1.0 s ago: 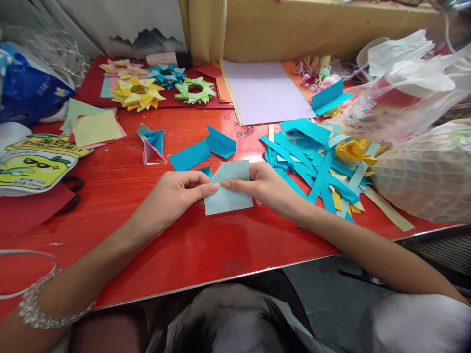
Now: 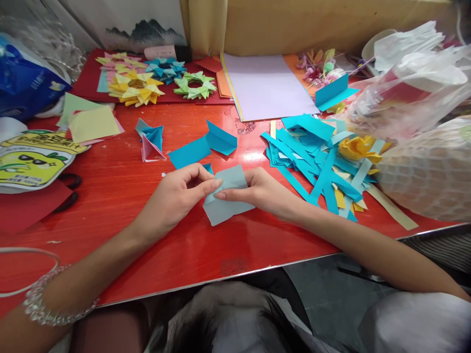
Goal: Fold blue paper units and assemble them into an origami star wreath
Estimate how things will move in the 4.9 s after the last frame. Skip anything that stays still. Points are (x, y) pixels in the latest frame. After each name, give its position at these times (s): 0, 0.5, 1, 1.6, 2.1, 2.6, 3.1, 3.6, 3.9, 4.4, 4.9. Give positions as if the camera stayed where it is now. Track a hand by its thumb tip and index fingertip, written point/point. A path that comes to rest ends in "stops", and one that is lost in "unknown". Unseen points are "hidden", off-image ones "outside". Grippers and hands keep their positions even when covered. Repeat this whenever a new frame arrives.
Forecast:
light blue origami paper: (227, 196) (228, 196) (230, 188) (227, 193) (221, 195) (223, 200) (224, 200) (223, 203) (222, 202) (222, 200) (218, 200)
left hand: (223, 181)/(211, 192) (223, 178)/(214, 187) (220, 178)/(211, 192) (216, 176)/(213, 186) (211, 171)/(208, 179) (218, 179)/(215, 187) stops
right hand: (215, 196)/(216, 197) (216, 198)/(217, 199) (220, 188)/(226, 188) (220, 185)/(217, 183) (230, 178)/(210, 173) (221, 177)/(240, 188) (224, 172)/(222, 192) (221, 188)/(219, 200) (217, 193)/(217, 199) (220, 187)/(225, 198) (225, 187)/(216, 192)

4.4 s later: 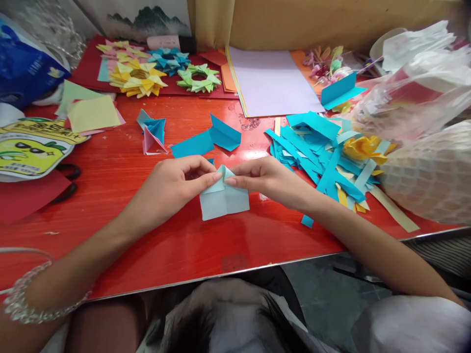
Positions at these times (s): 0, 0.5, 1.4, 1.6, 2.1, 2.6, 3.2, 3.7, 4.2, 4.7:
light blue origami paper: (224, 195) (221, 195) (223, 200) (223, 208) (217, 207) (213, 146) (235, 175) (228, 182) (227, 186) (229, 188)
left hand: (225, 175)/(219, 183) (225, 172)/(217, 182) (224, 166)/(218, 184) (228, 177)/(220, 187) (224, 178)/(217, 187) (181, 127)/(184, 145) (228, 179)/(220, 182) (221, 168)/(218, 174) (222, 172)/(219, 179) (222, 172)/(216, 179)
right hand: (223, 181)/(227, 193) (229, 182)/(219, 187) (225, 186)/(223, 189) (221, 193)/(219, 196) (216, 197)/(227, 205) (220, 180)/(213, 179) (223, 180)/(228, 184) (234, 169)/(214, 156) (228, 173)/(218, 169) (227, 178)/(221, 176)

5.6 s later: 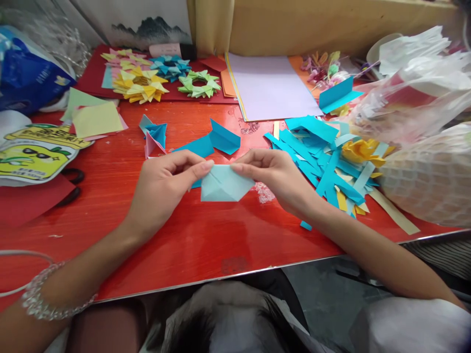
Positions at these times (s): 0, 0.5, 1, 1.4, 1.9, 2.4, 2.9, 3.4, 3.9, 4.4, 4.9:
light blue origami paper: (226, 183) (233, 158) (224, 173) (227, 177) (225, 186) (227, 185) (223, 193) (223, 192) (223, 176) (230, 189) (231, 173)
left hand: (212, 164)/(209, 174) (227, 179)/(218, 188) (215, 166)/(210, 171) (210, 166)/(213, 158) (211, 171)/(219, 171) (216, 172)/(213, 153) (219, 177)/(213, 166) (217, 170)/(216, 168) (210, 161)/(209, 171) (219, 171)/(216, 173) (219, 178)/(223, 176)
right hand: (231, 164)/(236, 173) (228, 166)/(230, 175) (227, 168)/(238, 183) (237, 159)/(226, 149) (232, 162)/(215, 169) (231, 165)/(219, 165) (226, 180)/(220, 181) (224, 182)/(217, 175) (230, 164)/(219, 169) (223, 177)/(227, 190) (240, 152)/(226, 169)

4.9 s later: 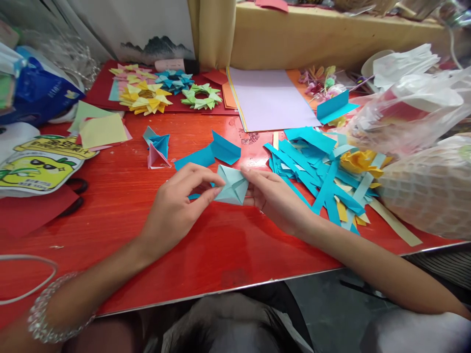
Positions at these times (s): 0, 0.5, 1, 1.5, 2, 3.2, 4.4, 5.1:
light blue origami paper: (232, 185) (228, 181) (224, 181) (221, 181) (222, 185) (225, 182) stops
left hand: (220, 190)/(224, 188) (223, 186)/(225, 181) (219, 183)/(217, 170) (205, 174)/(208, 180) (221, 186)/(222, 167) (223, 192)/(219, 185) (216, 184)/(224, 176) (221, 183)/(219, 171)
right hand: (241, 165)/(227, 181) (234, 171)/(229, 187) (231, 181)/(220, 170) (239, 181)/(226, 176) (229, 186)/(228, 170) (231, 179)/(217, 180) (234, 176)/(232, 169) (232, 178)/(232, 174)

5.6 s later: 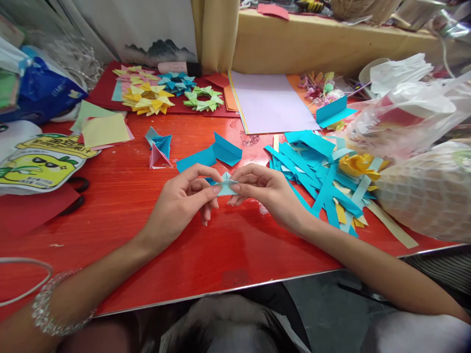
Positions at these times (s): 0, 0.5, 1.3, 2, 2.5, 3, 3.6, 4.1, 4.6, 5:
light blue origami paper: (226, 185) (225, 182) (226, 186) (228, 201) (226, 198) (221, 199) (225, 193) (213, 188) (223, 189) (221, 186)
left hand: (222, 188)/(221, 184) (217, 186)/(223, 187) (225, 186)/(222, 196) (228, 189)/(224, 196) (229, 191)/(222, 203) (225, 187)/(213, 206) (228, 198)/(236, 182) (227, 188)/(223, 191) (220, 180)/(210, 202) (217, 178)/(209, 202)
right hand: (232, 187)/(231, 184) (235, 181)/(229, 181) (228, 186)/(229, 192) (223, 200)/(229, 207) (220, 209)/(224, 220) (221, 210)/(223, 222) (228, 194)/(229, 210) (221, 199)/(217, 203) (224, 198)/(225, 215) (226, 197)/(225, 212)

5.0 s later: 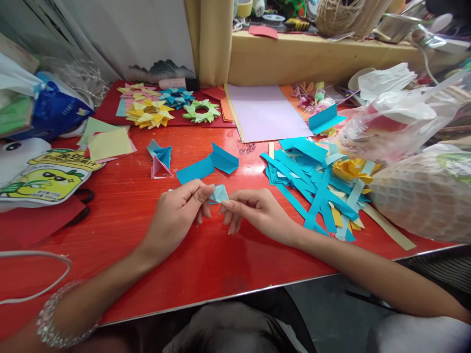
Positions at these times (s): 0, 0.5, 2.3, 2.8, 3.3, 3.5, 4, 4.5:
light blue origami paper: (219, 194) (210, 202) hidden hidden (193, 153) stops
bright blue folded paper sheet: (195, 171) (195, 171) (193, 161) (200, 160) (210, 175) (209, 174) (223, 207) (227, 202)
left hand: (215, 186)/(208, 209) (228, 202)/(218, 214) (185, 168)/(184, 170) (193, 181)/(194, 177) (205, 200)/(203, 202) (207, 203)/(210, 209) (209, 187)/(203, 172) (210, 201)/(222, 194)
right hand: (223, 204)/(223, 219) (224, 215)/(228, 229) unknown

